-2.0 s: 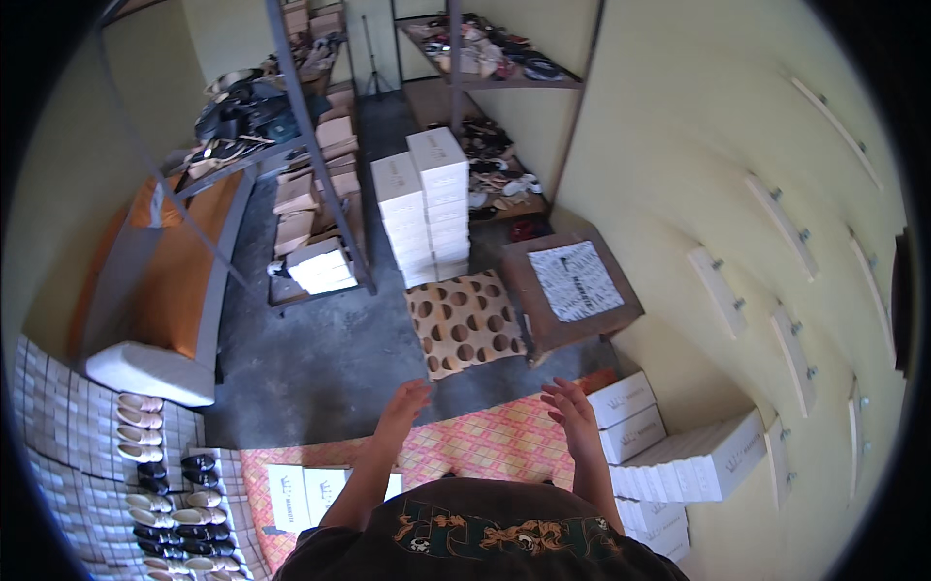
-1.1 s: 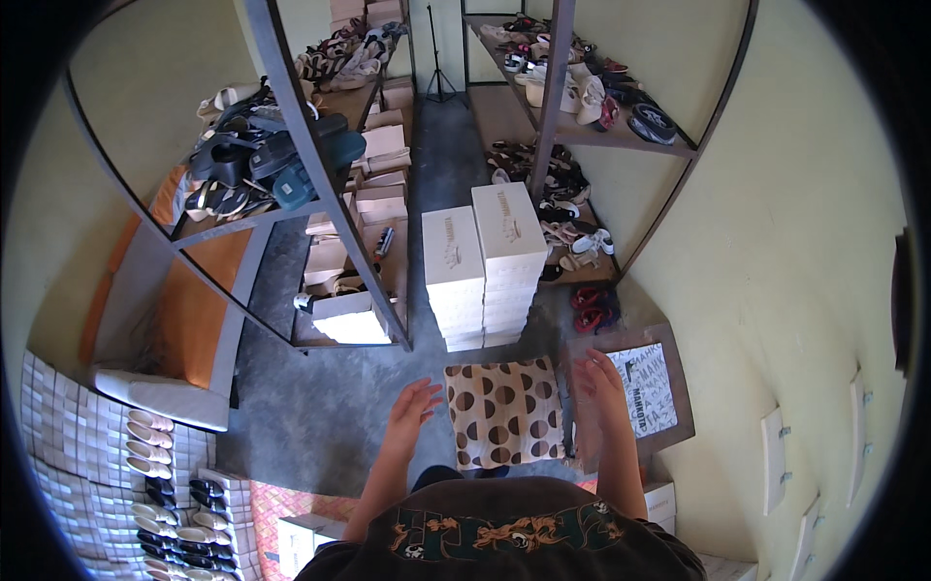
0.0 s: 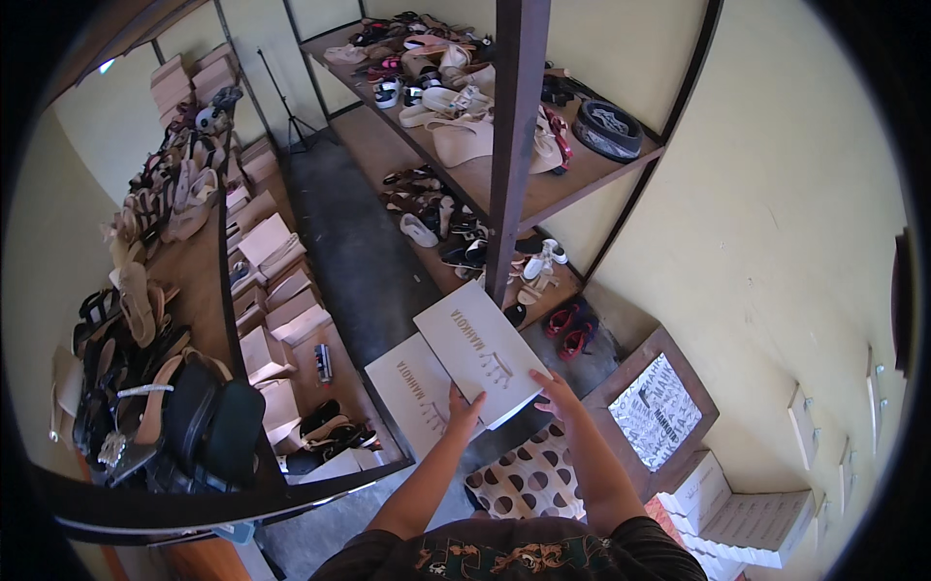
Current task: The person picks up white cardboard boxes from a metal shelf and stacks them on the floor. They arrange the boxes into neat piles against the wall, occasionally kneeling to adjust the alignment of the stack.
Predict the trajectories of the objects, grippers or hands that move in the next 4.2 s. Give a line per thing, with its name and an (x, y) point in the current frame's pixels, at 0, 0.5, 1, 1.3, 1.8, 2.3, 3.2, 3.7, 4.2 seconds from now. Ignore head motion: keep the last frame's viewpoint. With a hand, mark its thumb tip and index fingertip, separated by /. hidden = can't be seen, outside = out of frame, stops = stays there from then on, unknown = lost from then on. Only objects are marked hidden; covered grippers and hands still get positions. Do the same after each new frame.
white MAHKOTA shoe box: (480, 352) (497, 379) (613, 485) outside hidden hidden hidden hidden outside
left hand: (486, 395)/(456, 379) (493, 431)/(465, 407) (560, 520)/(546, 473) outside/(650, 559) outside unknown
right hand: (534, 371)/(537, 369) (548, 408)/(546, 404) (617, 533)/(622, 504) outside unknown

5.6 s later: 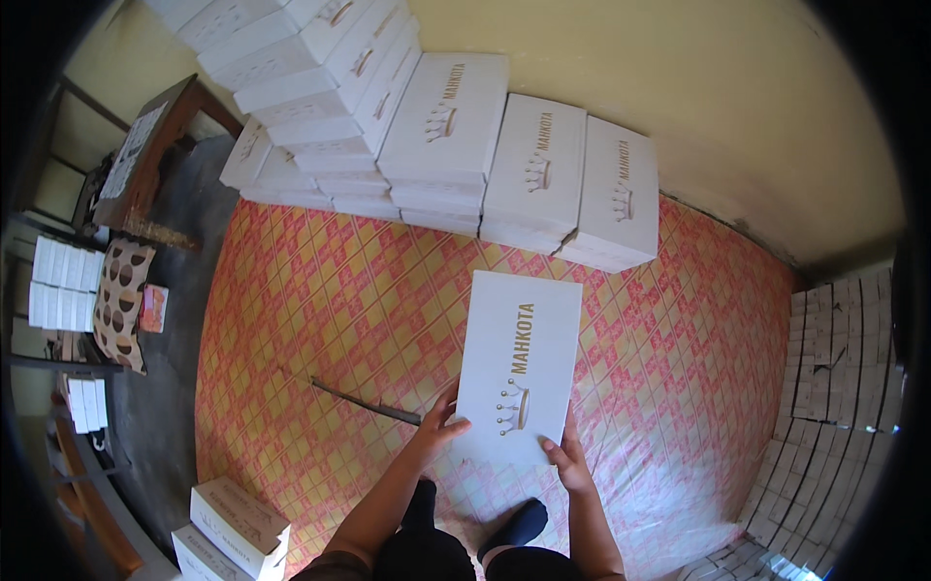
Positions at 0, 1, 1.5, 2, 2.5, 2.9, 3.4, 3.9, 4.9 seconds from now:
white MAHKOTA shoe box: (518, 366) (485, 402) (484, 145) (462, 99) (441, 91) stops
double stack of white shoe boxes: (576, 182) (576, 182) (576, 182) (576, 182) (576, 182) (572, 176) (589, 190) (593, 190) (642, 203)
left hand: (469, 425)/(462, 381) (409, 492)/(403, 439) (449, 388)/(367, 350) (465, 184)/(421, 196) (462, 252)/(469, 244) (471, 243)/(471, 244) (482, 247)/(482, 244) (490, 193)/(499, 198) (551, 190)/(564, 197)
right hand: (544, 444)/(567, 400) (534, 510)/(558, 453) (576, 305)/(599, 254) (495, 158)/(523, 150) (550, 167)/(560, 143) (657, 202)/(642, 206) (669, 238)/(642, 239) (663, 239)/(643, 237) (705, 251)/(687, 248)

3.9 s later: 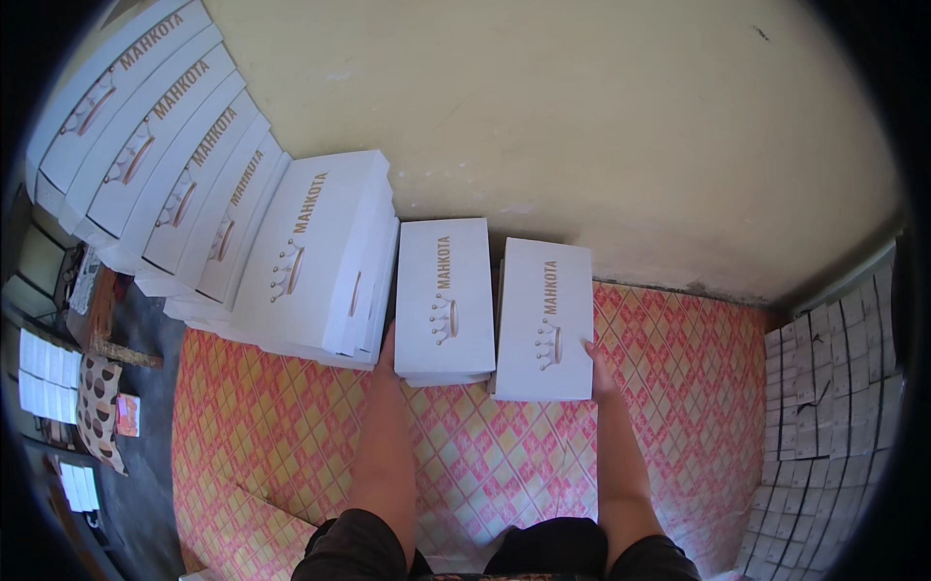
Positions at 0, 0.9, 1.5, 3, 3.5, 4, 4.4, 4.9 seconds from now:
white MAHKOTA shoe box: (310, 250) (310, 250) (310, 250) (386, 272) (410, 306) (415, 314) (417, 316) (426, 313)
double stack of white shoe boxes: (496, 309) (554, 310) (561, 304) (575, 299) stops
left hand: (397, 320)/(410, 320) (458, 309)/(477, 309) (470, 301)/(490, 304) (332, 374)/(345, 357) (384, 360)/(418, 369) (384, 365)/(417, 367) (386, 370)/(415, 372) (394, 367)/(410, 370)
right hand: (587, 342)/(568, 338) (642, 340)/(624, 335) (638, 325)/(620, 326) (446, 311)/(465, 268) (451, 330)/(496, 282) (481, 335)/(489, 302) (479, 391)/(488, 391) (470, 390)/(471, 376)

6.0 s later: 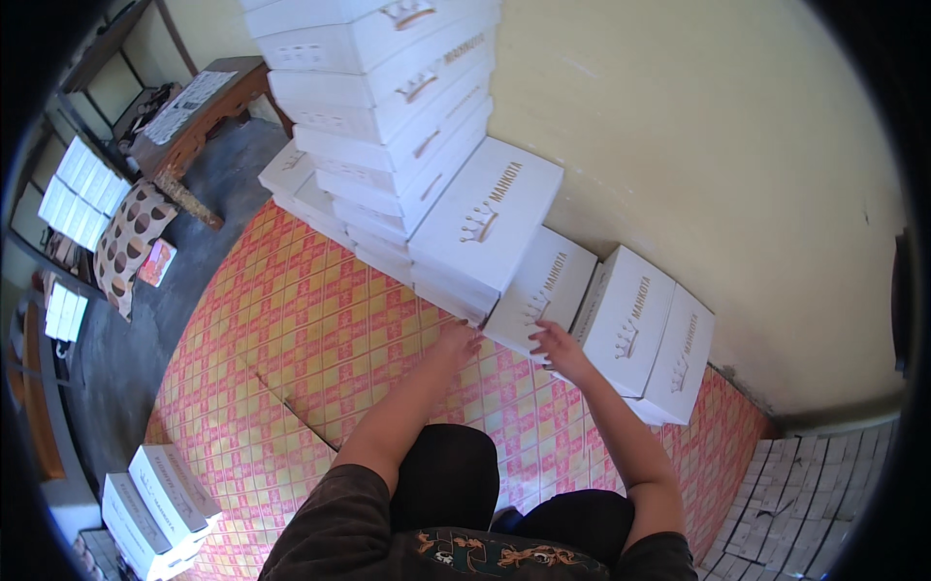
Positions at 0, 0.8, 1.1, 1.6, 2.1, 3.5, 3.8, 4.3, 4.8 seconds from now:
left hand: (476, 327)/(472, 317) (436, 315)/(440, 304) (434, 307)/(437, 296) (434, 286)/(430, 265) (436, 291)/(429, 264) (432, 291)/(422, 265) (429, 297)/(420, 266) (436, 304)/(427, 278) (461, 321)/(465, 308)
right hand: (539, 336)/(536, 326) (535, 272)/(511, 294) (537, 270)/(510, 294) (533, 269)/(509, 283) (543, 254)/(519, 276) (537, 259)/(515, 277) (536, 266)/(510, 279) (530, 268)/(506, 280) (548, 278)/(548, 275)

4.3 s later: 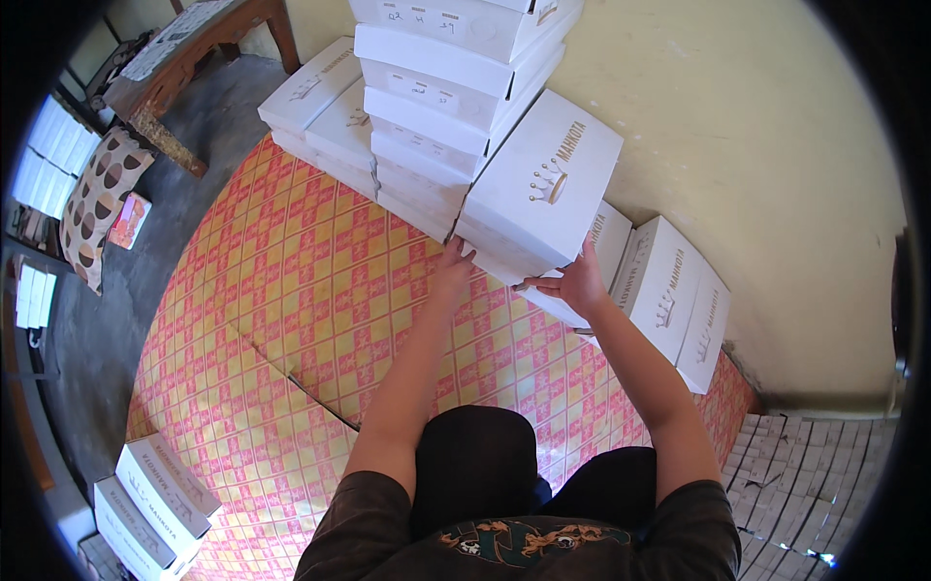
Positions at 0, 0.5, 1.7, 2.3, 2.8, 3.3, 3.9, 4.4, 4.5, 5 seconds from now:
double stack of white shoe boxes: (678, 305) (678, 305) (665, 311) (678, 331) (700, 354) (706, 356) (711, 346) stops
white MAHKOTA shoe box: (545, 180) (545, 180) (545, 180) (545, 180) (545, 180) (545, 180) (545, 180) (548, 174) (547, 176) (622, 201)
left hand: (471, 260)/(459, 230) (502, 280)/(501, 266) (616, 279)/(605, 284) (635, 304)/(617, 297) (673, 323)/(659, 318) (678, 334)/(663, 322) (554, 300)/(540, 293) (458, 219)/(451, 203) (458, 222)/(453, 202) (525, 271)/(540, 239)
right hand: (591, 230)/(552, 239) (603, 242)/(594, 238) (679, 383)/(661, 378) (676, 398)/(662, 390) (691, 414)/(679, 408) (699, 415)/(687, 409) (626, 367)/(611, 369) (570, 225)/(561, 226) (565, 225)/(558, 226) (639, 264)/(631, 246)

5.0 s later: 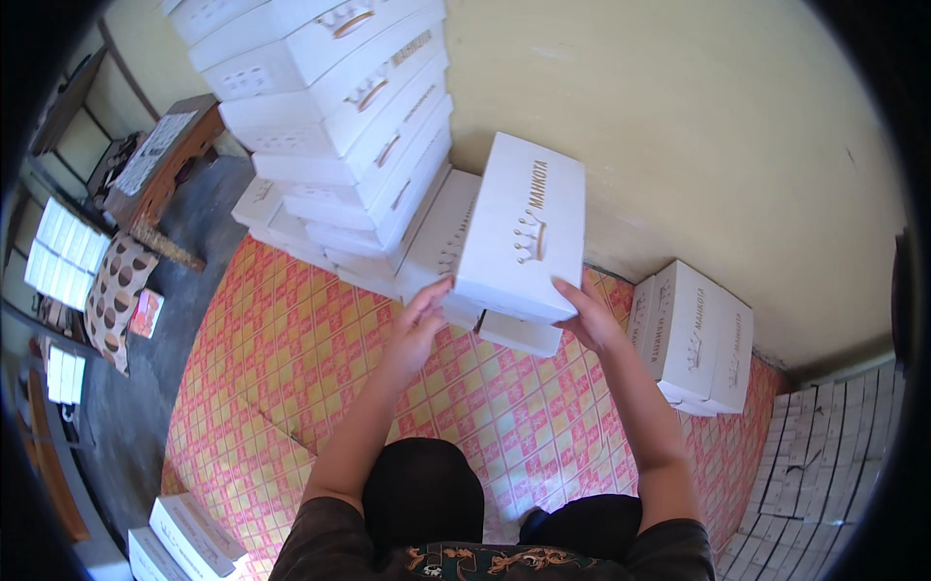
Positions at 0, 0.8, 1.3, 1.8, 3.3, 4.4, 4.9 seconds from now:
white MAHKOTA shoe box: (521, 333) (521, 333) (521, 333) (536, 288) (565, 289) (538, 288) (526, 292)
white MAHKOTA shoe box: (527, 227) (610, 316) (602, 314) (604, 312) (615, 321) stops
left hand: (445, 317)/(454, 285) (546, 399)/(560, 354) (539, 398)/(552, 354) (515, 367)/(512, 348) (540, 368)/(542, 365) (521, 335)/(527, 345) (422, 287)/(429, 294)
right hand: (562, 283)/(564, 265) (633, 354)/(649, 336) (625, 356)/(631, 341) (627, 352)/(631, 335) (591, 335)/(599, 317) (558, 327)/(572, 310) (554, 322)/(563, 308)

